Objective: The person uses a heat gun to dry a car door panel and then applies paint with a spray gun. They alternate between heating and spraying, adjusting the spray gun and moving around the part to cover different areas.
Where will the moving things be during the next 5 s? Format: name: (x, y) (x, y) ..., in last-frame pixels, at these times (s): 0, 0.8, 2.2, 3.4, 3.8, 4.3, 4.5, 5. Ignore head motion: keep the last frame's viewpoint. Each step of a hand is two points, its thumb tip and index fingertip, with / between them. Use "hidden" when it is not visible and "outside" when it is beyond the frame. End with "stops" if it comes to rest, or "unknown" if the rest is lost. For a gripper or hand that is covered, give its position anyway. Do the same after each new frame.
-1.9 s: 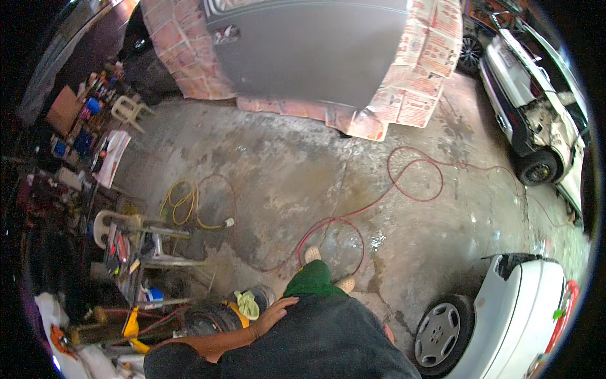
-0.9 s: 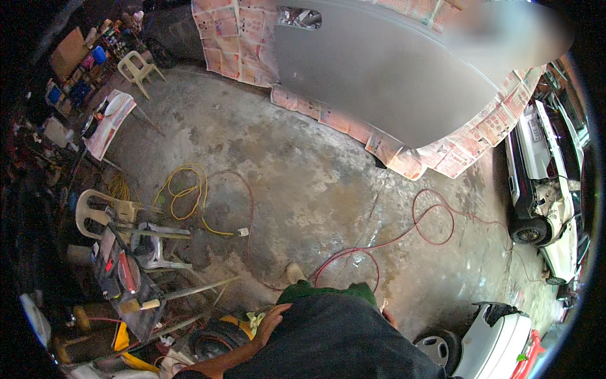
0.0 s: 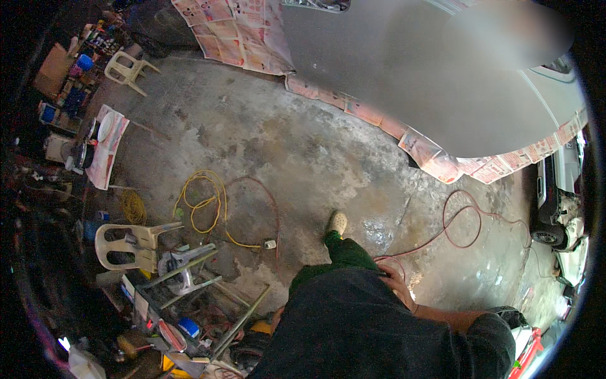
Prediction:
black heat gun: (174, 266) (174, 266) (174, 266) (174, 266) (174, 266) (184, 276) (181, 276) (134, 215)
right hand: (391, 293)/(378, 280) (314, 184)/(318, 177) (251, 95)/(252, 93) (188, 103)/(191, 103) (142, 139)/(145, 138) (136, 129)/(140, 127) (131, 131)/(136, 127) (117, 175)/(119, 179)

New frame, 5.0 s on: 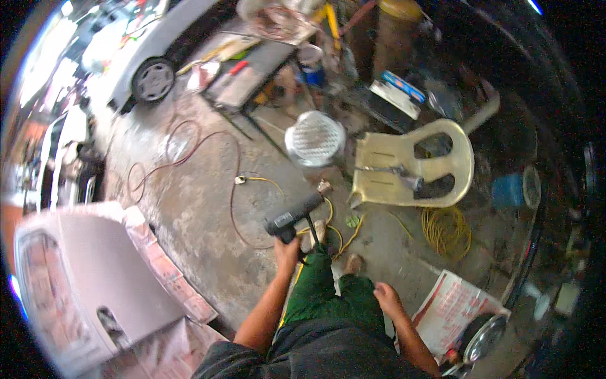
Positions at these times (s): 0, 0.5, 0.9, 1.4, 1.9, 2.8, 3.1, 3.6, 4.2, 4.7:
black heat gun: (294, 218) (233, 276) (175, 296) (144, 308) (149, 282) (164, 281) stops
left hand: (299, 238)/(290, 232) (261, 297)/(244, 289) (213, 315)/(210, 307) (220, 325)/(222, 322) (201, 309)/(202, 309) (213, 312)/(212, 307) (210, 311)/(209, 307) unknown
right hand: (374, 294)/(376, 287) (245, 302)/(241, 285) (189, 304)/(185, 295) (156, 306)/(153, 299) (160, 288)/(164, 289) (174, 291)/(176, 290) (171, 289)/(173, 288) (172, 288)/(174, 286) (174, 289)/(176, 289) (172, 291)/(175, 291)

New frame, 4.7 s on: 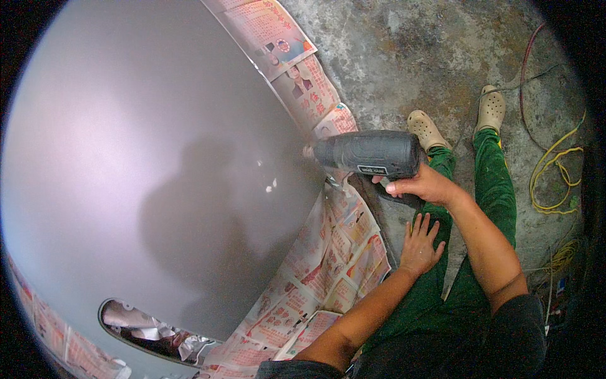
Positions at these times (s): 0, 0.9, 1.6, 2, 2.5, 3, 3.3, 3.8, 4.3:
black heat gun: (367, 156) (365, 161) (371, 135) (373, 123) (367, 159) (367, 167) (369, 147) (329, 46) (448, 101)
right hand: (387, 186)/(383, 175) (386, 200)/(380, 181) (380, 176)/(379, 166) (384, 166)/(379, 153) (394, 198)/(385, 184) (395, 206)/(384, 193) (391, 183)/(386, 178) (330, 67)/(334, 77) (464, 129)/(441, 120)

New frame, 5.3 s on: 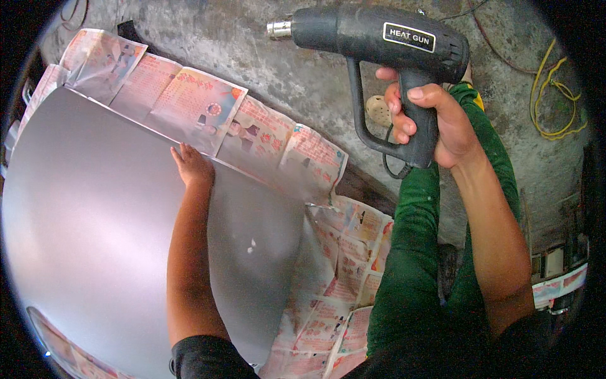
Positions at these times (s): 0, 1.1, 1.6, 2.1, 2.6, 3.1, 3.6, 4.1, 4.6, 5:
black heat gun: (386, 49) (379, 56) (377, 59) (306, 173) (311, 225) (315, 218) (295, 282) hidden hidden hidden
left hand: (204, 159)/(191, 146) (310, 208)/(300, 195) (318, 213)/(309, 197) (435, 256)/(423, 234) (440, 252)/(427, 230) (436, 250)/(424, 228) (421, 246)/(415, 226) (382, 311)/(374, 295) unknown
right hand: (415, 91)/(380, 76) (405, 103)/(374, 88) (403, 106)/(375, 93) (339, 212)/(337, 208) (338, 256)/(341, 249) (338, 251)/(331, 230) (328, 309)/(331, 289) unknown

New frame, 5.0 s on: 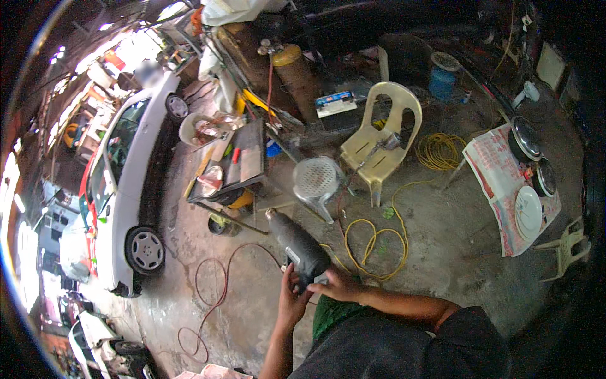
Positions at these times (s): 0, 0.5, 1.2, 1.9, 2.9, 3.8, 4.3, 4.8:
black heat gun: (299, 248) (322, 175) (312, 173) (315, 171) hidden hidden hidden hidden
metal paint spray gun with cup: (384, 144) (384, 144) (384, 144) (393, 127) (332, 297) outside outside (290, 378)
left hand: (313, 290)/(293, 267) (317, 193)/(313, 181) (312, 187)/(306, 180) (386, 232)/(376, 232) (419, 342)/(415, 345) (314, 373)/(312, 370) (308, 369)/(306, 367) (313, 365)/(311, 362)
right hand: (312, 290)/(310, 266) (424, 278)/(426, 281) (376, 158)/(380, 162) (385, 145)/(385, 145) (375, 312)/(366, 315) outside outside (299, 378)/(302, 375)

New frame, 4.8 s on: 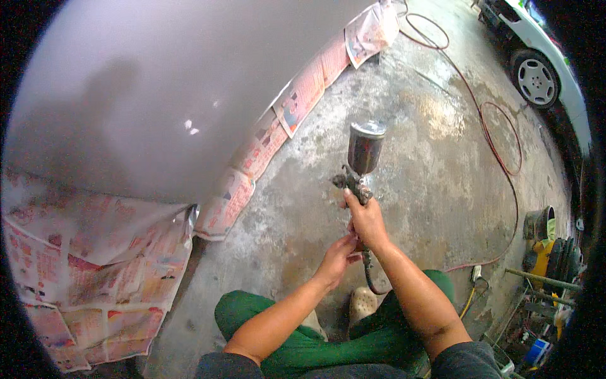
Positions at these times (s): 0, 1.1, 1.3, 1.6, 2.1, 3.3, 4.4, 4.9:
metal paint spray gun with cup: (361, 167) (357, 176) (357, 179) (355, 176) (339, 173) (377, 156) (399, 171) (403, 147)
left hand: (353, 241)/(360, 235) (363, 240)/(369, 239) (364, 242)/(370, 241) (363, 241)/(367, 238) (337, 203)/(338, 193) (370, 254)/(376, 254) (369, 255)/(368, 259) (361, 240)/(366, 232)
right hand: (349, 193)/(347, 200) (348, 200)/(357, 199) (348, 205)/(358, 202) (347, 202)/(358, 198) (338, 207)/(346, 200) (369, 207)/(363, 204) (372, 233)/(373, 210) (378, 204)/(377, 189)

